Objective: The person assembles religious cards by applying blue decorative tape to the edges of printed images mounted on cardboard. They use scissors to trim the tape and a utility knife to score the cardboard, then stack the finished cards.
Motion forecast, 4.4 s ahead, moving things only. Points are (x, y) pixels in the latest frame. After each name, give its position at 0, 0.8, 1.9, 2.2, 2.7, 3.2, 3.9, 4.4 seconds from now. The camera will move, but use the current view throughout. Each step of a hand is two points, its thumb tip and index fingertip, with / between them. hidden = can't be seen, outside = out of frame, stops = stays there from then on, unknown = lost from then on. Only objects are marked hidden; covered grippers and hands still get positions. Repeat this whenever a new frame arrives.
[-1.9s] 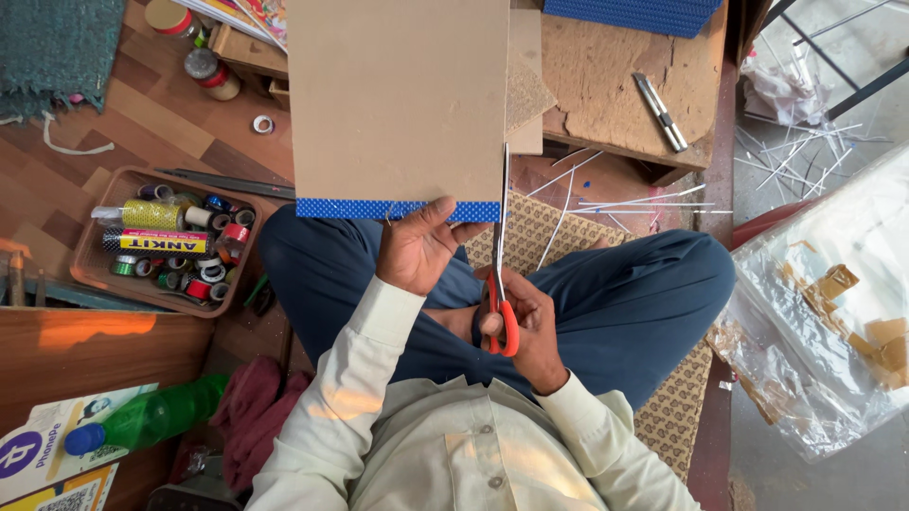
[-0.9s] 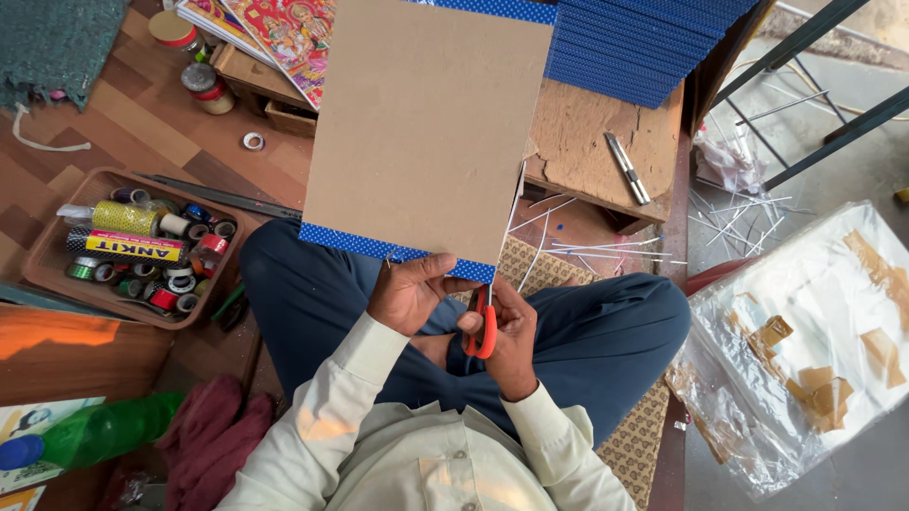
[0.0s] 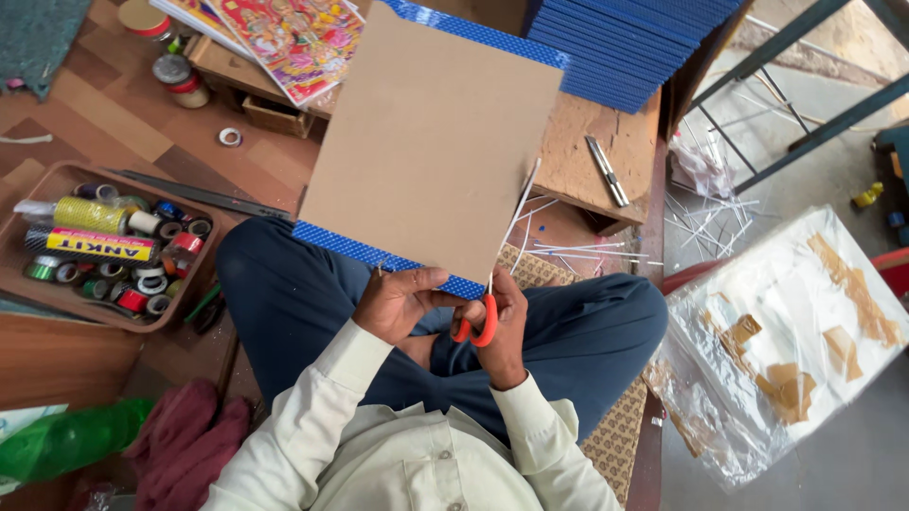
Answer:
cardboard-backed deity card with blue tape edges: (433, 149) (450, 165) (443, 200) (442, 209) (425, 228) (367, 175) (506, 111) (473, 125)
orange-handled scissors: (490, 288) (503, 283) (521, 269) (529, 262) (531, 256) (446, 311) (447, 322) (447, 322)
left hand: (437, 270)/(451, 255) (436, 291)/(453, 263) (424, 326)/(436, 288) (421, 335)/(432, 300) (406, 331)/(417, 297) (358, 266)/(360, 232) (426, 145)/(430, 113) (452, 221)/(441, 200)
right hand: (468, 308)/(467, 266) (472, 284)/(482, 252) (491, 262)/(502, 238) (498, 258)/(511, 233) (510, 254)/(509, 258) (449, 340)/(453, 316) (513, 151)/(512, 148) (502, 167)/(498, 169)

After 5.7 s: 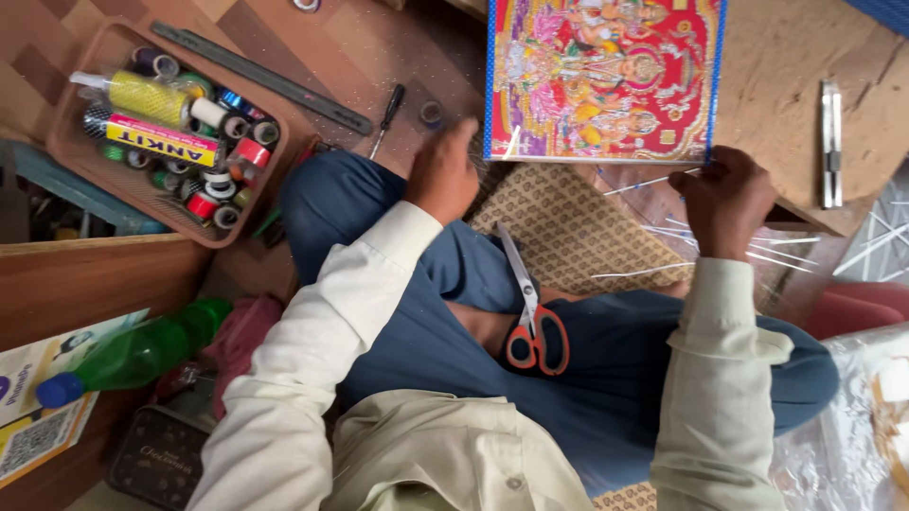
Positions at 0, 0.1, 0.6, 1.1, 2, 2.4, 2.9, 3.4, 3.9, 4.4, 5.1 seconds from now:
roll of blue dotted tape: (430, 114) (430, 114) (427, 108) (565, 196) (536, 207) (448, 173) (451, 169) (452, 162) (460, 163) (457, 161) (458, 171)
left hand: (467, 149)/(470, 114) (438, 125)/(432, 97) (420, 118)/(414, 107) (553, 218)/(554, 194) (559, 224)/(538, 211) (487, 180)/(441, 182) (478, 173)/(462, 158) (478, 169)/(471, 157) (487, 169)/(473, 157) (486, 164)/(472, 156) (483, 157)/(476, 160)
right hand: (673, 177)/(707, 159) (682, 185)/(725, 155) (705, 157)/(736, 136) (593, 216)/(590, 169) (616, 196)/(618, 197) (698, 182)/(699, 194) (706, 171)/(705, 183) (703, 174)/(702, 186) (712, 172)/(718, 192) (711, 170)/(714, 187) (709, 166)/(704, 178)

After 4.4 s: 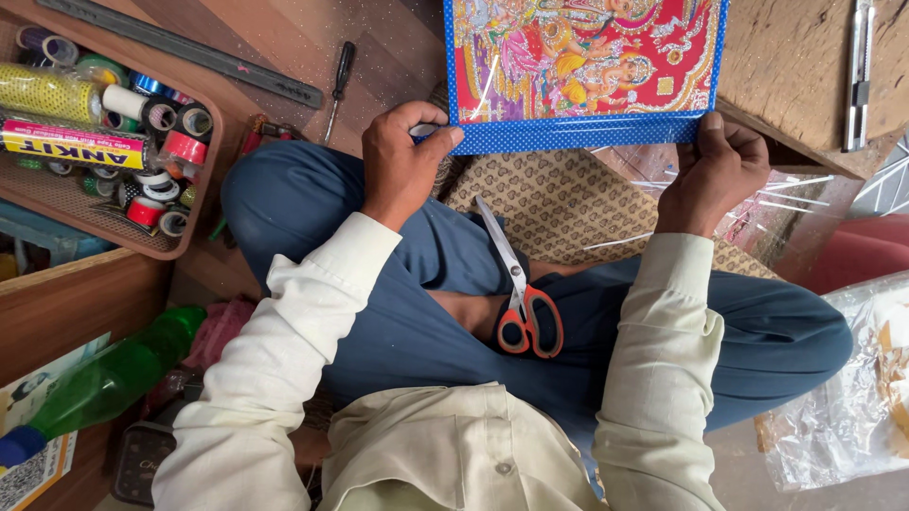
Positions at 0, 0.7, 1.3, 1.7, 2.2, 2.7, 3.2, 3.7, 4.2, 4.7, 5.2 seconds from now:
orange-handled scissors: (520, 285) (520, 285) (520, 285) (518, 283) (516, 280) (492, 297) (496, 266) (491, 245) (500, 243) (537, 215) (525, 210)
roll of blue dotted tape: (425, 133) (427, 145) (436, 147) (447, 151) (428, 147) (433, 152) (461, 159) (464, 155) (461, 160) (421, 61) (396, 65)
left hand: (458, 133)/(442, 124) (454, 126)/(447, 129) (459, 125)/(457, 126) (458, 124)/(461, 124) (452, 123)/(452, 115) (454, 122)/(452, 122) (471, 133)/(471, 137) (474, 133)/(476, 79) (471, 140)/(478, 89) (436, 72)/(406, 22) (388, 53)/outside
right hand: (716, 113)/(720, 133) (714, 110)/(708, 123) (690, 99)/(734, 132) (474, 123)/(576, 134) (499, 335)/(508, 291) (484, 313)/(479, 305) (495, 287)/(481, 273) (483, 259)/(474, 231) (490, 261)/(490, 228) (546, 257)/(552, 215) (535, 235)/(543, 209)

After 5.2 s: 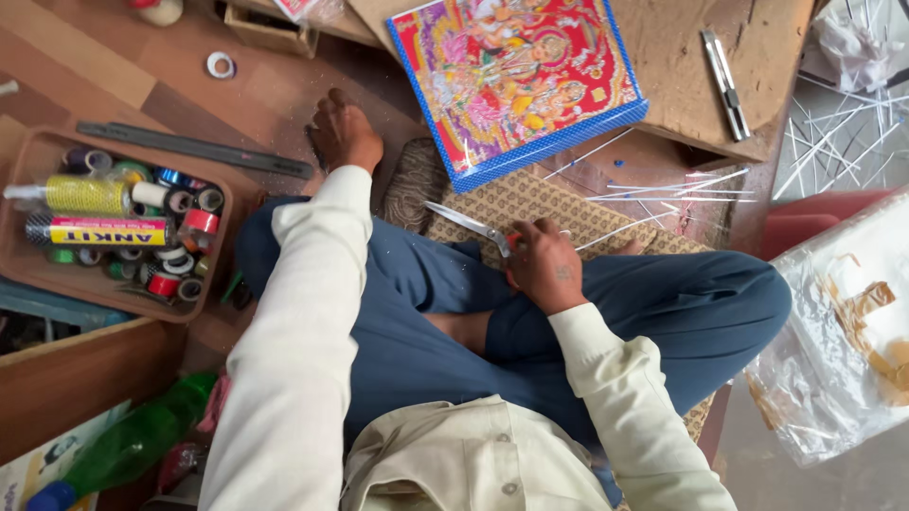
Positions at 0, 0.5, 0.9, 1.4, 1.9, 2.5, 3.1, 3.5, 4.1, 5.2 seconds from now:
cardboard-backed deity card with blue tape edges: (514, 74) (526, 72) (603, 98) (594, 163) (547, 203) (528, 223) (515, 219) (507, 227) (515, 220) (535, 242)
orange-handled scissors: (497, 237) (474, 247) (501, 255) stops
roll of blue dotted tape: (368, 135) (349, 140) stops
left hand: (363, 131)/(334, 89) (439, 129)/(435, 138) (561, 188)/(562, 196) (491, 126)/(464, 74) (432, 135)/(432, 137) (422, 151)/(424, 160) (427, 151)/(423, 172) (427, 153)/(426, 179) (430, 141)/(423, 168) (417, 143)/(407, 172)
right hand: (510, 257)/(512, 233) (470, 239)/(485, 208) (592, 175)/(580, 175) (685, 207)/(689, 196) (673, 192)/(666, 193) (658, 207)/(661, 220) (622, 215)/(679, 175) (536, 185)/(569, 196) (544, 167)/(547, 153) (438, 216)/(426, 178)

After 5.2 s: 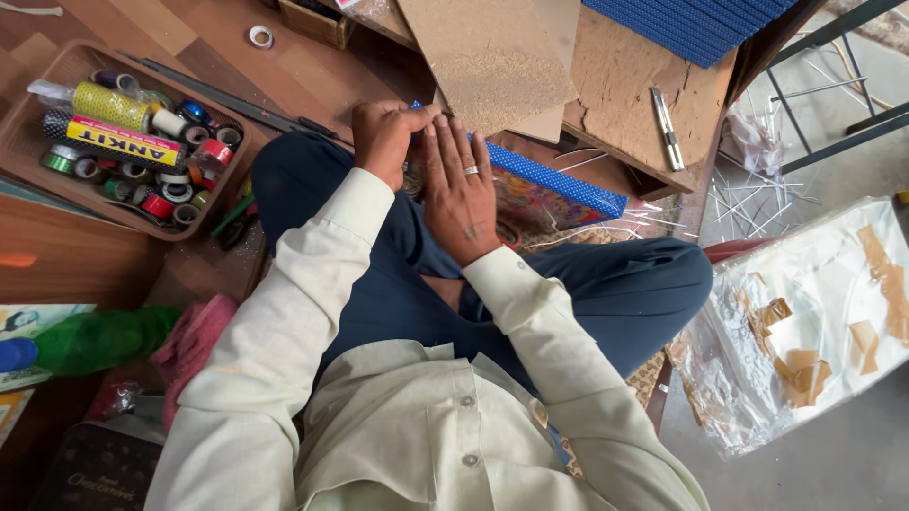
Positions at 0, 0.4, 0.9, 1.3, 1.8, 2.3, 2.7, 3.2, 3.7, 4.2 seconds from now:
cardboard-backed deity card with blue tape edges: (523, 185) (506, 174) (507, 188) (531, 195) (515, 176) (531, 147) (473, 159) (473, 166) stops
left hand: (433, 105)/(420, 129) (436, 111)/(430, 123) (493, 181)/(515, 146) (506, 186)/(520, 153) (458, 139)/(453, 135) (541, 87)/(528, 56) (579, 159)/(596, 119) (595, 162)/(589, 159) (593, 165)/(586, 163) (570, 141)/(592, 119)
right hand: (439, 170)/(438, 129) (519, 186)/(520, 159) (516, 184)/(521, 151) (581, 207)/(585, 176) (596, 212)/(606, 206) (615, 202)/(627, 208) (600, 172)/(592, 155) (600, 176)/(594, 169) (612, 184)/(595, 174) (605, 177)/(589, 162)

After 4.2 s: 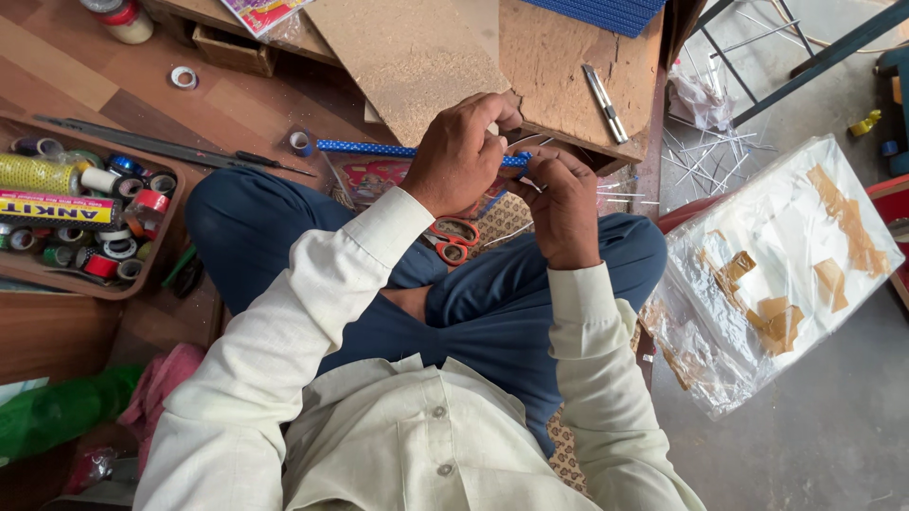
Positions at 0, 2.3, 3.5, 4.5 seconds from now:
cardboard-backed deity card with blue tape edges: (405, 176) (420, 101) (429, 80) (429, 80)
roll of blue dotted tape: (301, 142) hidden hidden (426, 158)
left hand: (494, 134)/(512, 109) (325, 11)/(326, 7) (311, 171)/(295, 153) (417, 175)/(413, 177)
right hand: (538, 163)/(520, 152) (520, 145)/(511, 147) (466, 166)/(460, 164) (440, 164)/(431, 162)

